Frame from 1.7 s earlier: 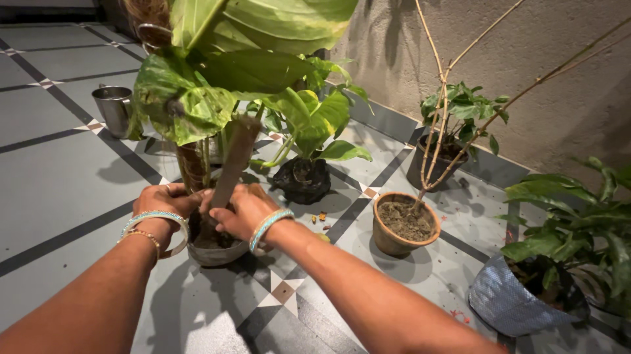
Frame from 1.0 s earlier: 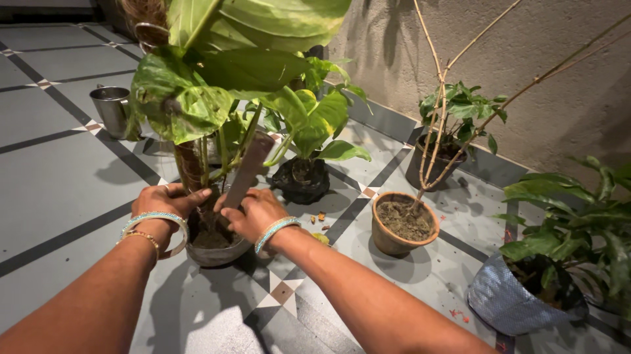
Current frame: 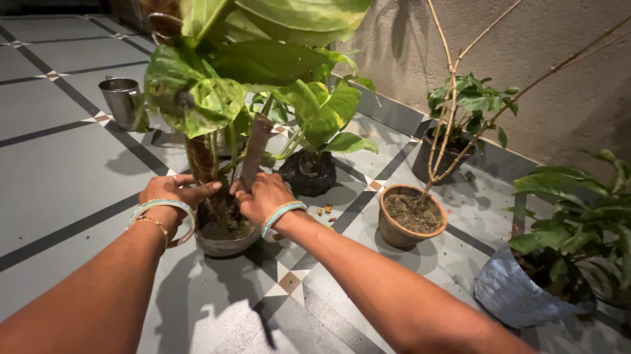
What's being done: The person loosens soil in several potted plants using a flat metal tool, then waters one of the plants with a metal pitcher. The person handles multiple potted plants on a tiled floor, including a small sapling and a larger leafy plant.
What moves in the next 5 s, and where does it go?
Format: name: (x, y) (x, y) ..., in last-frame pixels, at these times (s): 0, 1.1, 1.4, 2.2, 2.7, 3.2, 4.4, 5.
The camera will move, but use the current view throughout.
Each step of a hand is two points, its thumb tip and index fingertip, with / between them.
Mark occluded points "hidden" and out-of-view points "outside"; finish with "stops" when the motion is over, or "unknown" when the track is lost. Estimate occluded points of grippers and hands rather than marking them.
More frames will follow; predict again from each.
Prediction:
flat rusty metal tool: (252, 160) (243, 154) (247, 140) (250, 174) (255, 183) (245, 177) hidden (256, 176)
left hand: (219, 188)/(196, 185) (219, 186)/(195, 185) (220, 187)/(195, 185) (217, 186)/(198, 185) (216, 186)/(199, 184) (213, 196)/(192, 183) (231, 239)/(244, 249) (225, 237)/(232, 249)
right hand: (244, 194)/(240, 193) (235, 200)/(229, 201) (251, 179)/(243, 177) (228, 207)/(221, 206) (228, 204)/(219, 205) (229, 203)/(223, 205) (261, 188)/(268, 191) (252, 203)/(253, 201)

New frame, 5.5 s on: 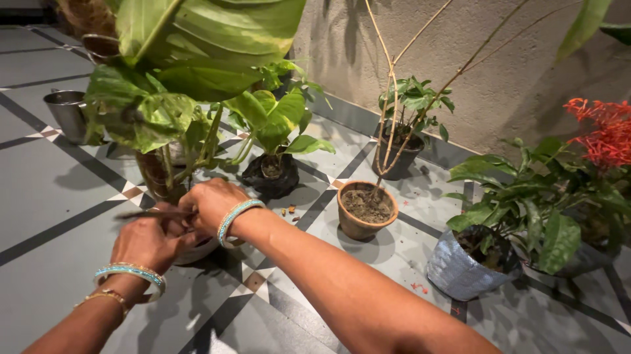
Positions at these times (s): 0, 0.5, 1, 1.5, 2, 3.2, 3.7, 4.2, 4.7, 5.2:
flat rusty metal tool: (163, 214) (140, 211) (107, 215) (133, 209) (114, 212) (140, 169) (146, 183) (153, 181) (206, 175) (162, 177)
left hand: (192, 238)/(178, 224) (192, 223)/(184, 217) (181, 219)/(177, 220) (195, 217)/(191, 216) (186, 212)/(185, 208) (187, 206)/(185, 204) (200, 208)/(191, 208) (209, 207)/(195, 205) (212, 210)/(203, 202) (204, 208)/(196, 209)
right hand: (196, 228)/(188, 219) (198, 216)/(187, 210) (232, 215)/(236, 217) (225, 208)/(234, 216) (226, 208)/(234, 222) (233, 196)/(237, 215) (232, 198)/(235, 214) (226, 200)/(240, 210) (222, 240)/(232, 229) (215, 229)/(234, 223)

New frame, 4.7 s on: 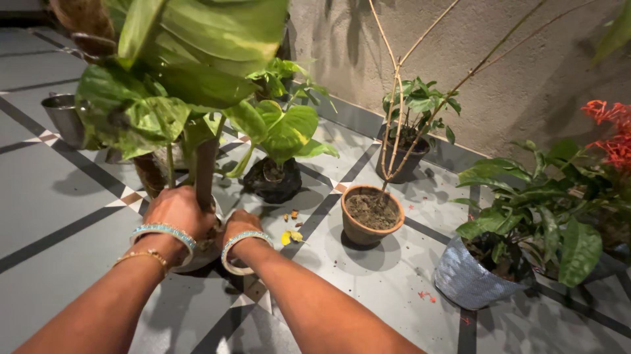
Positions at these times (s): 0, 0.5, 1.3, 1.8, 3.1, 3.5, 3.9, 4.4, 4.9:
flat rusty metal tool: (205, 177) (160, 180) (151, 168) (147, 158) (148, 198) (123, 171) (147, 169) (140, 176) (156, 191)
left hand: (211, 213)/(203, 205) (203, 211)/(195, 213) (199, 207)/(185, 205) (194, 194)/(182, 199) (200, 214)/(199, 207) (187, 205)/(177, 202) (195, 212)/(187, 208) (186, 217)/(179, 211) (174, 229)/(166, 219)
right hand: (223, 244)/(233, 232) (215, 232)/(234, 226) (218, 232)/(233, 229) stops

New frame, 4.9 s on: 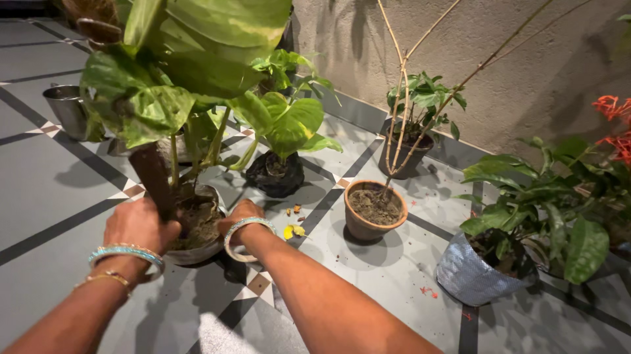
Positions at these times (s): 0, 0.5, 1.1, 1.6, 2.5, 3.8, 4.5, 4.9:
flat rusty metal tool: (158, 187) (158, 175) (137, 177) (136, 161) (196, 161) (196, 164) (193, 157) (217, 157)
grey pot with large-leaved pothos on a coir pole: (193, 233) (193, 233) (193, 233) (193, 233) (193, 233) (201, 241) (202, 243) (218, 243)
left hand: (176, 226)/(168, 216) (183, 213)/(168, 213) (183, 205)/(173, 201) (187, 216)/(177, 209) (195, 210)/(182, 197) (197, 233)/(181, 208) (189, 222)/(182, 210) (207, 221)/(206, 209)
right hand: (223, 227)/(236, 228) (211, 225)/(208, 214) (218, 233)/(214, 222) (214, 223)/(218, 209) (191, 223)/(205, 209) (187, 193)/(209, 189) (182, 185)/(186, 190) (204, 179)/(208, 183)

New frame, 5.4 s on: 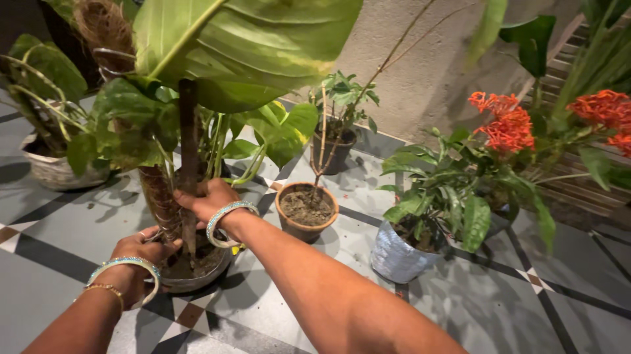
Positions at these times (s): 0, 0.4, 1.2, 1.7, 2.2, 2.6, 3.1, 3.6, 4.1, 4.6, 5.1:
flat rusty metal tool: (188, 172) (212, 173) (120, 167) outside outside outside (15, 100) (54, 117) (64, 129) (86, 133) (77, 118)
left hand: (180, 243)/(174, 232) (196, 240)/(186, 228) (135, 248)/(126, 223) (78, 218)/(61, 196) (14, 202)/outside outside outside outside (8, 163)/(23, 153) (27, 164)/(24, 158) (37, 164)/(47, 163)
right hand: (174, 193)/(180, 199) (193, 200)/(205, 210) (84, 219)/(88, 212) outside outside outside outside/(26, 125) (34, 129)/(51, 140) (48, 132)/(65, 143) (72, 131)/(94, 145) (64, 116)/(68, 133)

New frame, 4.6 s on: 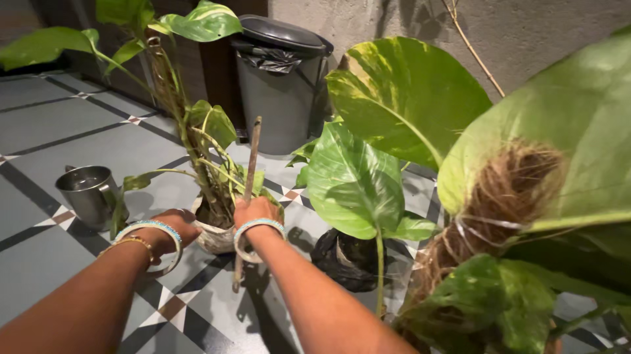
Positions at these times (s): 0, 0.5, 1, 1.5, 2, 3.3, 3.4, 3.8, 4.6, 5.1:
flat rusty metal tool: (247, 200) (247, 190) (241, 182) (227, 159) (213, 151) (202, 171) (205, 166) (208, 187) (215, 200) (195, 174)
white pot with slender pothos on a pole: (218, 226) (221, 229) (218, 225) (220, 234) (205, 231) (218, 237) (219, 238) (220, 239) (220, 240) (214, 240)
left hand: (197, 230)/(190, 220) (202, 227)/(207, 223) (197, 215)/(202, 222) (195, 226)/(198, 235) (170, 243)/(182, 224) (189, 249)/(190, 213) (202, 245)/(199, 212) (216, 233)/(203, 213) (206, 224)/(196, 231) (193, 217)/(193, 228)
right hand: (238, 200)/(251, 210) (239, 188)/(238, 204) (230, 178)/(223, 198) (211, 169)/(214, 185) (185, 166)/(205, 173) (192, 196)/(207, 190) (195, 193)/(201, 191) (192, 204)/(195, 201) (189, 213)/(195, 209) (182, 202)/(199, 198)

